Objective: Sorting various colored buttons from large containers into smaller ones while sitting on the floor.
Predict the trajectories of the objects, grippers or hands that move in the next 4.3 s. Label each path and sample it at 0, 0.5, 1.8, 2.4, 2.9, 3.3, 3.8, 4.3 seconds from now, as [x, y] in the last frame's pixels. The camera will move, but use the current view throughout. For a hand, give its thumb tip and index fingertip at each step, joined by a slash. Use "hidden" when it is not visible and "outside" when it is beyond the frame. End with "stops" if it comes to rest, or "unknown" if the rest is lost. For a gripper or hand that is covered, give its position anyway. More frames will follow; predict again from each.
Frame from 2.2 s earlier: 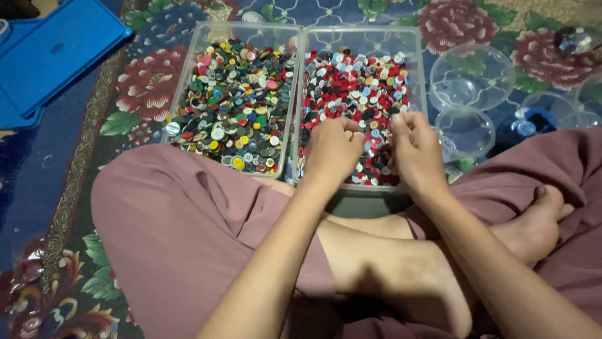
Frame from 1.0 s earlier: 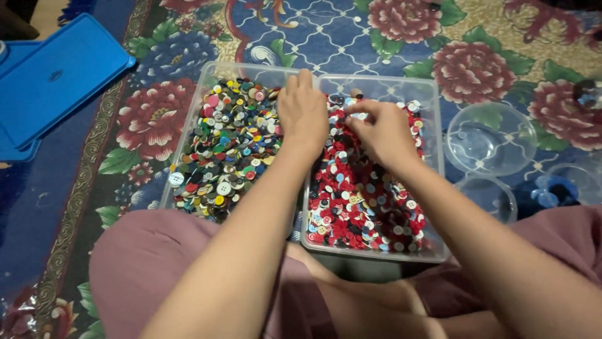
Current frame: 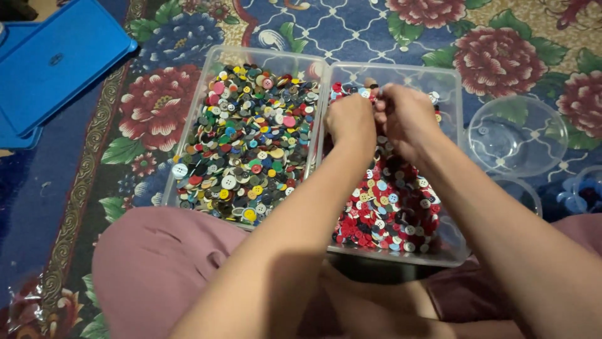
left hand: [351, 111]/[356, 118] [352, 111]/[353, 126] [342, 121]/[330, 111] [365, 108]/[371, 135] [384, 193]/[374, 164] [374, 234]/[379, 220] [369, 240]/[378, 237] [373, 242]/[383, 238]
right hand: [383, 90]/[376, 91] [373, 93]/[363, 102] [411, 94]/[402, 102] [389, 119]/[391, 136] [441, 176]/[426, 191] [413, 222]/[412, 213] [398, 233]/[396, 213] [393, 252]/[389, 236]

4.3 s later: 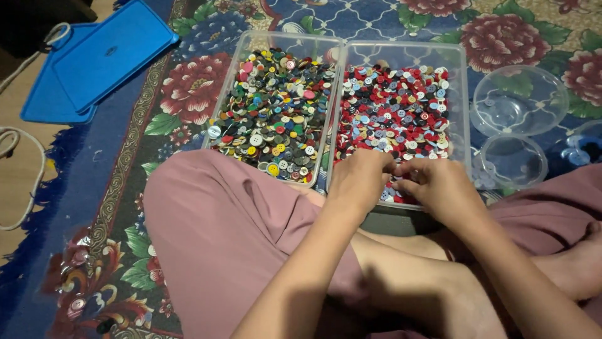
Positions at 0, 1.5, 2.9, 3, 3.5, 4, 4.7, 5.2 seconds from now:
handful of blue-grey buttons: hidden hidden [442, 160] [438, 162] [438, 150] [438, 138] hidden hidden
left hand: [384, 177]/[393, 176] [374, 113]/[387, 130] [373, 146]/[385, 145] [373, 146]/[382, 144] [369, 143]/[372, 145] [377, 104]/[383, 116] [377, 121]/[373, 125] [364, 90]/[382, 102]
right hand: [403, 190]/[399, 178] [413, 148]/[414, 153] [434, 140]/[420, 124] [436, 135]/[417, 131] [389, 156]/[389, 147] [441, 107]/[433, 121] [387, 134]/[387, 128] [413, 106]/[407, 120]

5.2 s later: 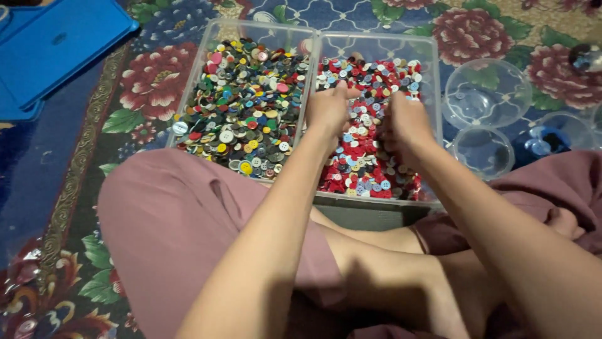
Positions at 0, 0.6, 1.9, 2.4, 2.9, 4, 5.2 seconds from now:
left hand: [338, 84]/[356, 97] [336, 113]/[343, 111] [352, 100]/[351, 105] [341, 97]/[345, 111] [363, 124]/[369, 122] [367, 108]/[371, 108] [364, 126]/[362, 127]
right hand: [387, 101]/[381, 115] [371, 93]/[375, 113] [387, 109]/[384, 119] [380, 132]/[381, 125] [403, 107]/[400, 122] [414, 113]/[395, 129] [381, 154]/[381, 149]

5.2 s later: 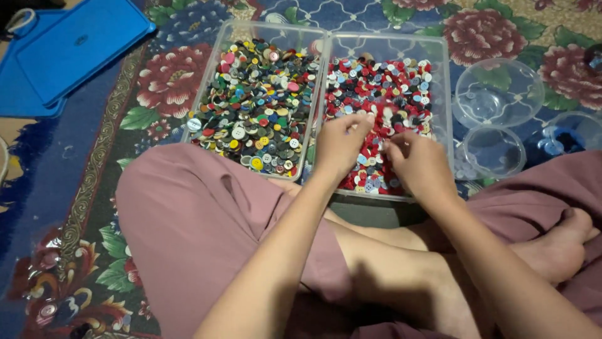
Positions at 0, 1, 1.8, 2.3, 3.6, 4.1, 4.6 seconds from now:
handful of blue-grey buttons: hidden hidden [418, 139] hidden [435, 138] [438, 137] [435, 147]
left hand: [373, 120]/[371, 122] [359, 124]/[367, 115] [361, 99]/[364, 109] [377, 135]/[380, 138] [362, 107]/[361, 121] [383, 141]/[390, 135] [375, 134]/[378, 138]
right hand: [389, 149]/[390, 144] [386, 140]/[385, 134] [428, 107]/[402, 114] [386, 133]/[384, 127] [436, 118]/[435, 130] [436, 103]/[446, 131] [416, 135]/[402, 137]

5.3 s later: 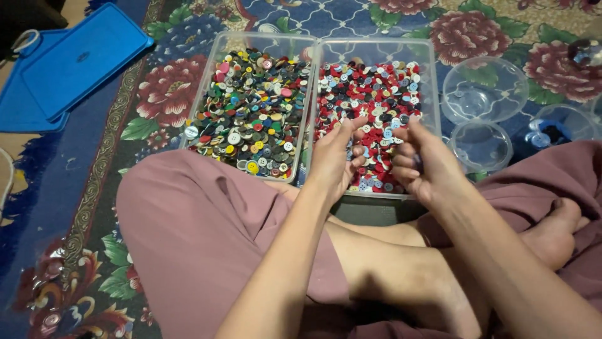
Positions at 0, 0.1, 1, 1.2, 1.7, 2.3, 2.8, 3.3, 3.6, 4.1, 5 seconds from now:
left hand: [348, 120]/[365, 119] [357, 116]/[372, 124] [393, 114]/[388, 121] [378, 111]/[371, 125] [346, 123]/[352, 134] [353, 121]/[370, 141] [347, 131]/[367, 141] [348, 180]/[343, 181] [351, 188]/[356, 184] [341, 119]/[348, 128] [348, 144]/[354, 147]
right hand: [415, 116]/[396, 133] [411, 118]/[392, 128] [400, 156]/[406, 167] [407, 152]/[412, 149] [399, 156]/[399, 147] [385, 131]/[390, 153] [393, 167]/[412, 159] [404, 182]/[407, 173] [383, 176]/[385, 180] [403, 128]/[388, 133] [375, 167]/[373, 162]

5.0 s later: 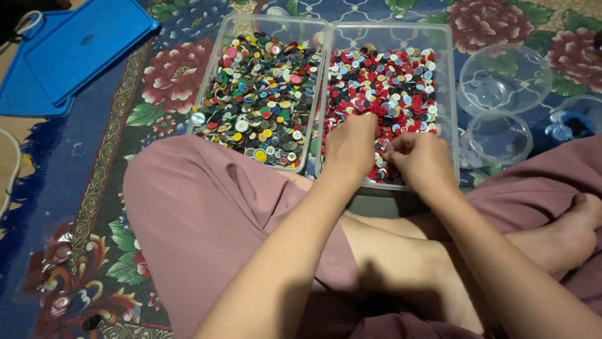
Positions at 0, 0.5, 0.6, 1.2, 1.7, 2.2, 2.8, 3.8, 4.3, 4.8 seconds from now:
left hand: [363, 134]/[369, 138] [369, 128]/[369, 138] [375, 127]/[377, 134] [373, 142]/[375, 149] [363, 162]/[361, 169] [347, 97]/[344, 115] [348, 149]/[350, 152] [346, 153]/[351, 158] [349, 155]/[352, 156] [371, 143]/[367, 153]
right hand: [389, 158]/[387, 153] [413, 124]/[412, 140] [422, 119]/[409, 141] [421, 119]/[420, 126] [416, 121]/[398, 119] [382, 177]/[381, 170] [395, 128]/[396, 145] [399, 136]/[399, 141] [431, 103]/[430, 118] [398, 153]/[399, 141]

